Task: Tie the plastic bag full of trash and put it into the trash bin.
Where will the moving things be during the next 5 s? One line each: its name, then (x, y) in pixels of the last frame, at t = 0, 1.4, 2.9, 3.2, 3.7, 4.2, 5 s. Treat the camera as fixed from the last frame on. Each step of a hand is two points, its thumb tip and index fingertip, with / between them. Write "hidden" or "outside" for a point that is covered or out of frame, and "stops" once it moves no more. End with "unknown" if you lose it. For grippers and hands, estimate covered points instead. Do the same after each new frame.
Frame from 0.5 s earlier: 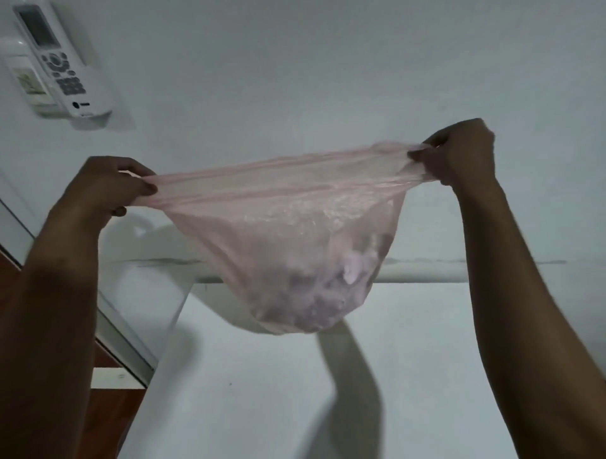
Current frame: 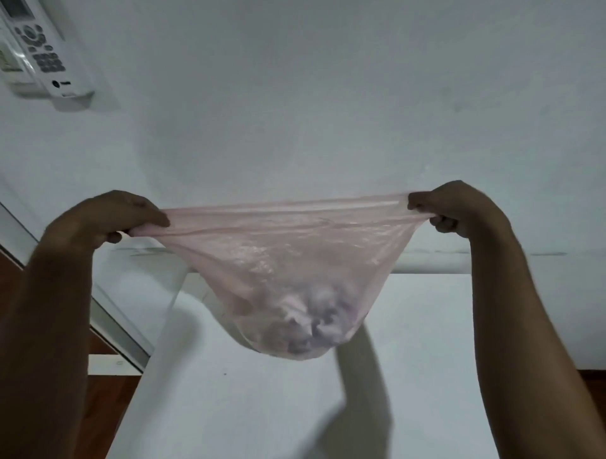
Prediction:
pink plastic bag of trash: (295, 279) (299, 286) (301, 359) (297, 366) (300, 362) (303, 361) (304, 357)
left hand: (167, 221)/(161, 224) (236, 227)/(258, 211) (322, 288)/(295, 274) (311, 321)/(304, 297) (306, 291)/(313, 302) (300, 291)/(299, 298) (296, 278)/(304, 272)
right hand: (413, 208)/(427, 207) (365, 219)/(370, 228) (308, 263)/(315, 275) (312, 271)/(306, 271) (318, 263)/(312, 268) (308, 272)/(306, 285) (322, 296)/(301, 288)

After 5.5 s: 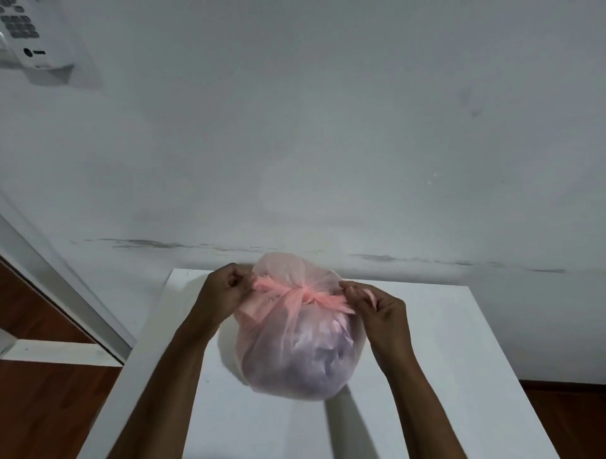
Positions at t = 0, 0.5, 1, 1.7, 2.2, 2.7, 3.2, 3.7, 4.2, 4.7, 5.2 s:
pink plastic bag of trash: (298, 331) (308, 327) (314, 331) (268, 342) (4, 442) outside outside (48, 419) (111, 407) (129, 424) (138, 426)
left hand: (260, 280)/(252, 285) (275, 270)/(267, 264) (259, 282)/(256, 281) (210, 323)/(212, 325) outside outside outside (23, 414)/(28, 416) (92, 406)/(94, 410) (109, 422)/(109, 408) (123, 436)/(125, 414)
right hand: (349, 291)/(340, 287) (362, 258)/(348, 265) (372, 268)/(359, 277) (297, 304)/(302, 287) (46, 374)/(77, 348) outside (14, 380)/(45, 376) (68, 408)/(100, 398) (118, 403)/(146, 393) (134, 418)/(164, 411) (140, 425)/(148, 429)

